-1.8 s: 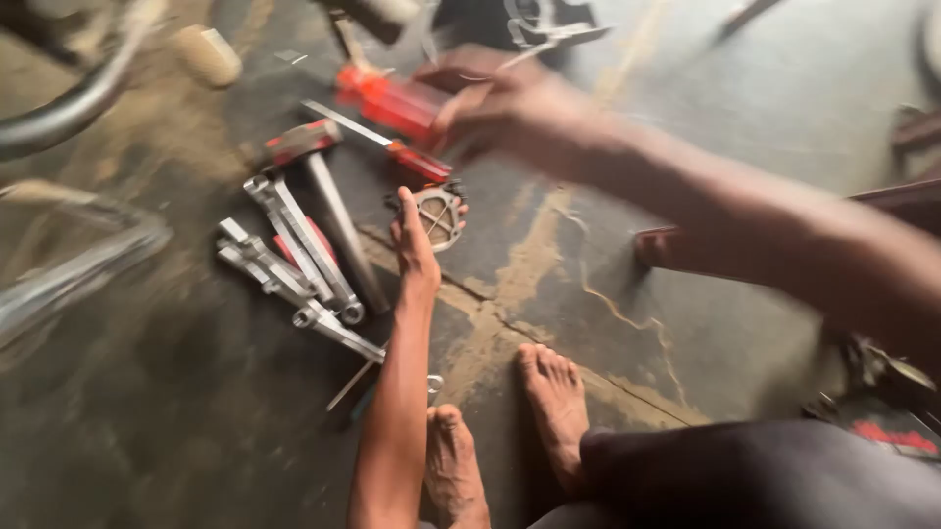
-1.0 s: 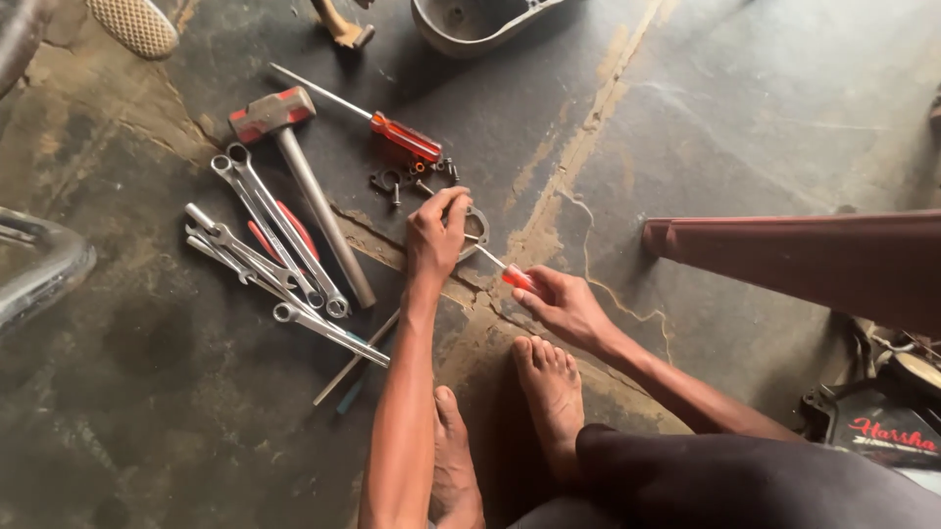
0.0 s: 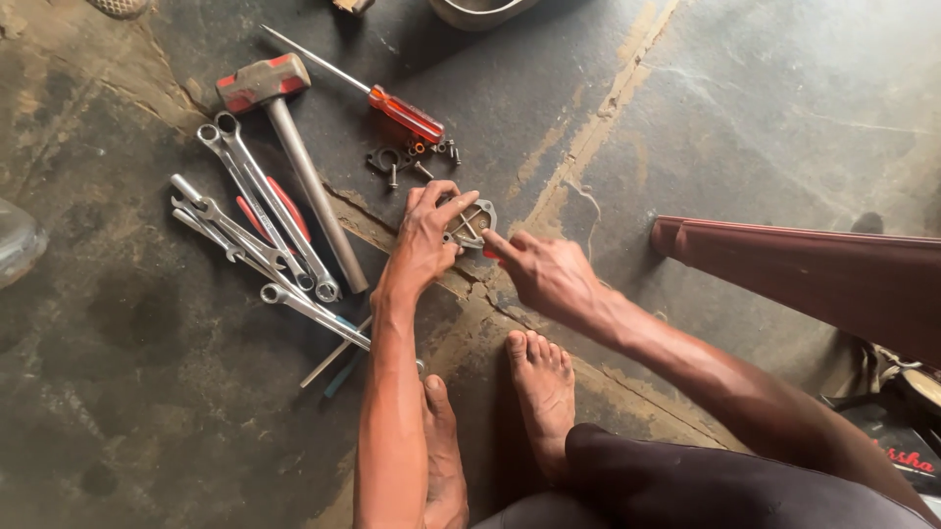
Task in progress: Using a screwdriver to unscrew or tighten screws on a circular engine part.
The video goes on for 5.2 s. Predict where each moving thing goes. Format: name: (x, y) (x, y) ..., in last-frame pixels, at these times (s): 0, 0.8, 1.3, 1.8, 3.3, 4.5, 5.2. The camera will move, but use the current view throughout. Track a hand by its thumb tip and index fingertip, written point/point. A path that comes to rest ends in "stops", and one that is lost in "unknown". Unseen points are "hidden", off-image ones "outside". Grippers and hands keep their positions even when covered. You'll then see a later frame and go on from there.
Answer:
right hand: (509, 262)/(486, 232) (495, 277)/(486, 239) (499, 268)/(481, 243) (484, 274)/(475, 247) (488, 269)/(479, 242) (493, 269)/(473, 235) (500, 260)/(475, 236)

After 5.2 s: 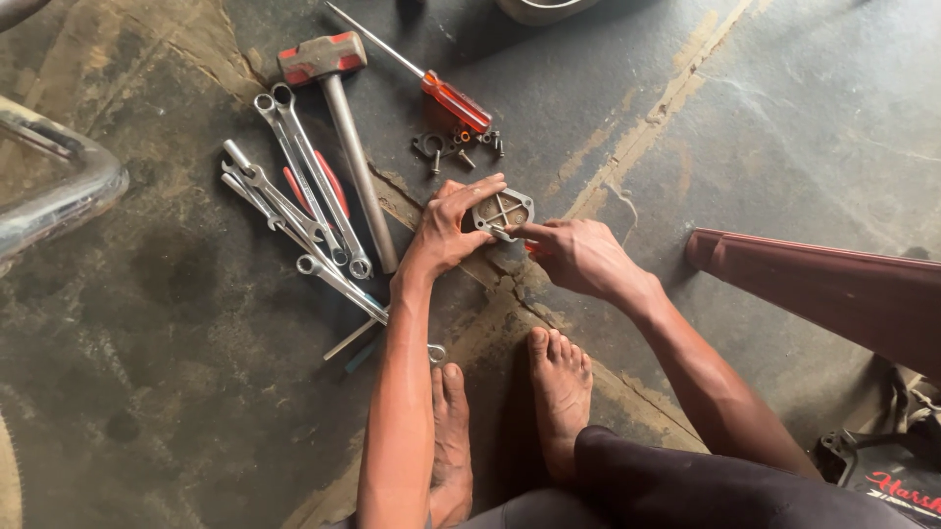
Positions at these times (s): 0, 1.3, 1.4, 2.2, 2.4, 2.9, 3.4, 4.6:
red-handled screwdriver: (532, 247) (516, 264) (511, 265) (517, 262) (518, 263) (524, 264) (535, 252) (513, 270)
right hand: (530, 255)/(507, 229) (508, 267)/(507, 231) (503, 266)/(503, 239) (510, 267)/(502, 239) (511, 267)/(504, 236) (515, 266)/(513, 231) (538, 251)/(511, 229) (505, 271)/(501, 244)

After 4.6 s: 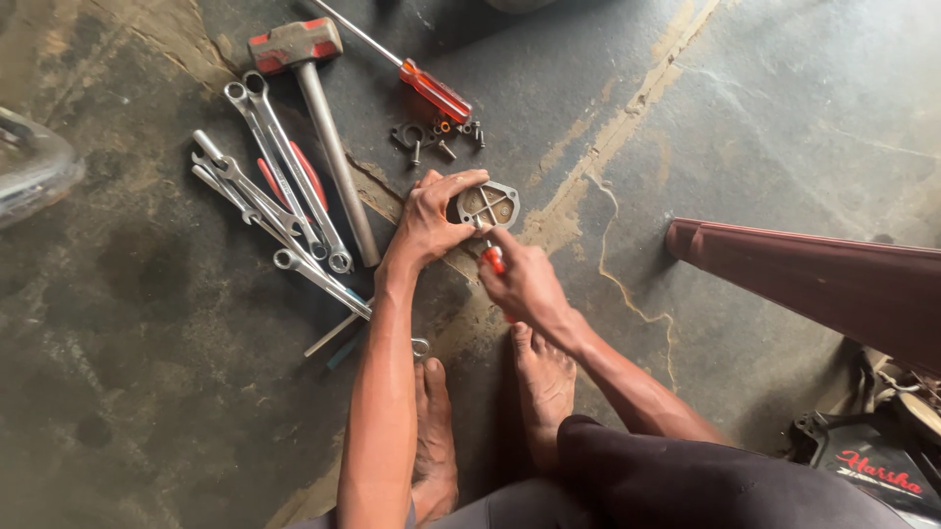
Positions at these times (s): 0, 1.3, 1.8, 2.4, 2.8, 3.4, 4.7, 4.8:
red-handled screwdriver: (494, 260) (520, 239) (498, 254) (496, 253) (524, 238) (524, 234) (511, 244) (512, 245)
right hand: (486, 261)/(482, 234) (509, 233)/(483, 221) (485, 256)/(486, 221) (483, 247)/(486, 230) (495, 234)/(488, 218) (506, 226)/(491, 218) (492, 243)/(485, 224) (492, 242)/(491, 226)

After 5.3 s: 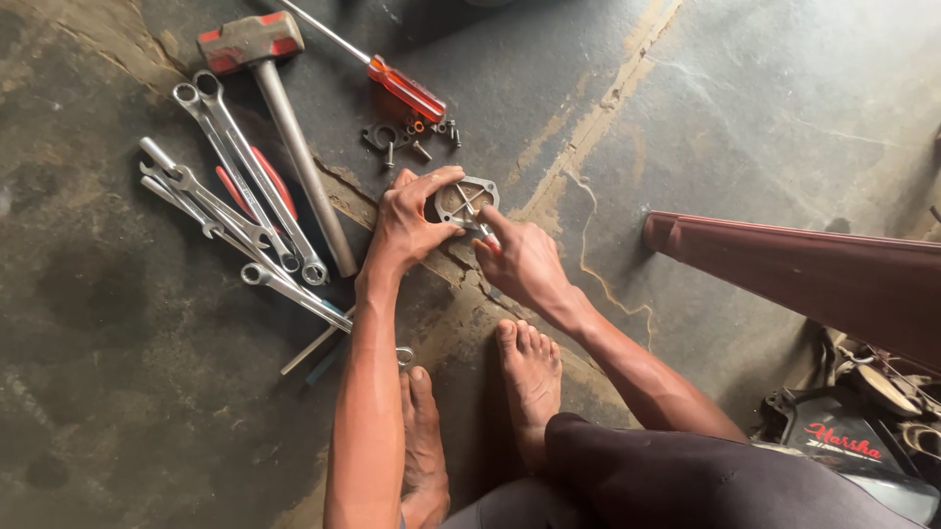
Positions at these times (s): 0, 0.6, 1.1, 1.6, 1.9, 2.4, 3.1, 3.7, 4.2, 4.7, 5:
right hand: (478, 246)/(479, 219) (459, 245)/(460, 230) (501, 225)/(485, 219) (469, 245)/(467, 226) (465, 243)/(466, 228) (476, 248)/(477, 221) (464, 246)/(462, 227) (477, 232)/(478, 216) (467, 231)/(463, 226) (481, 223)/(475, 222) (465, 230)/(463, 225)

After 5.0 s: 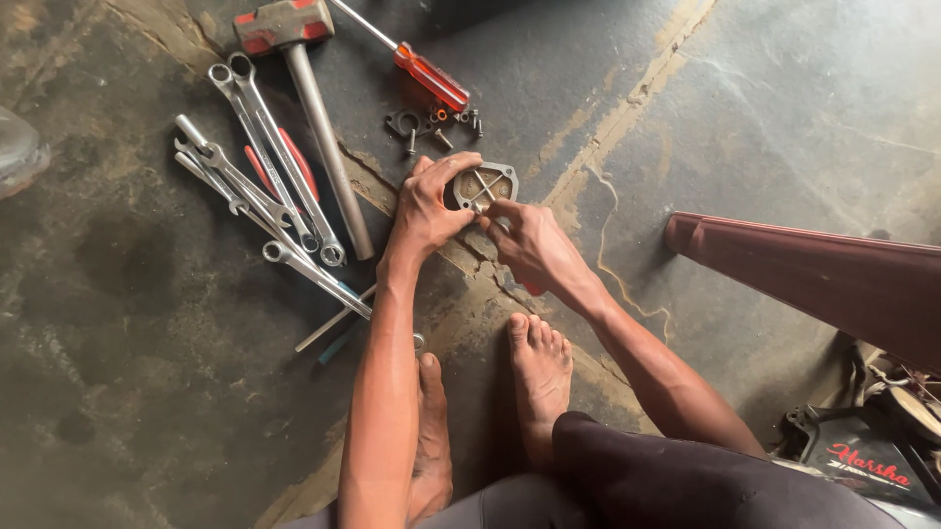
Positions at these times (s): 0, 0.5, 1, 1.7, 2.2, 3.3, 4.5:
red-handled screwdriver: (507, 241) (503, 235) (521, 226) (521, 232) (517, 226) (505, 240) (518, 225)
right hand: (485, 221)/(482, 217) (495, 204)/(480, 208) (500, 215)/(499, 202) (497, 215)/(486, 214) (491, 213)/(485, 212) (496, 244)/(489, 208) (516, 210)/(498, 212)

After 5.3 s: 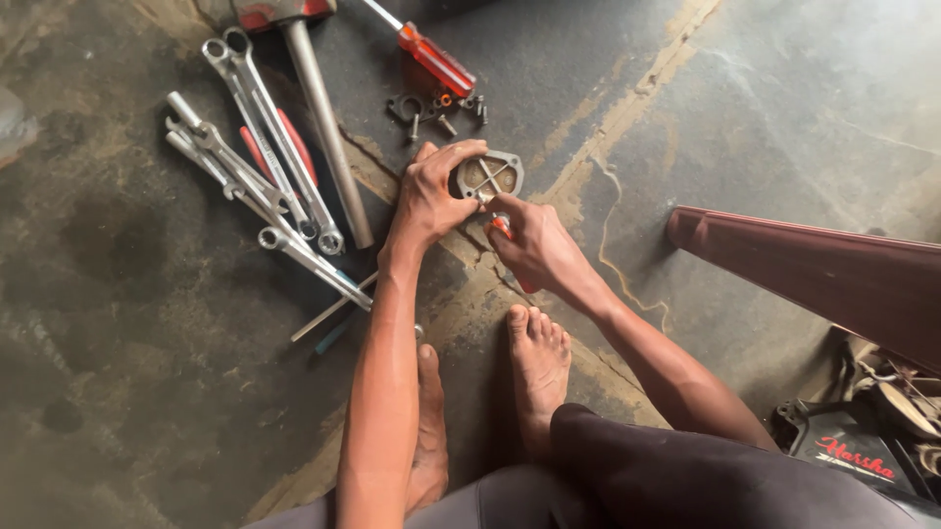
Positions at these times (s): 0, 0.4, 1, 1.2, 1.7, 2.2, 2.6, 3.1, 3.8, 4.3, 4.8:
red-handled screwdriver: (501, 229) (514, 225) (504, 228) (497, 230) (516, 225) (530, 228) (511, 226) (536, 212) (542, 216) (537, 204) (533, 208)
right hand: (490, 229)/(486, 209) (510, 206)/(491, 203) (493, 220)/(493, 202) (485, 222)/(485, 211) (507, 205)/(491, 201) (518, 206)/(510, 194) (500, 217)/(494, 212) (544, 191)/(522, 181) (545, 236)/(525, 196) (530, 217)/(517, 188) (524, 213)/(516, 182)

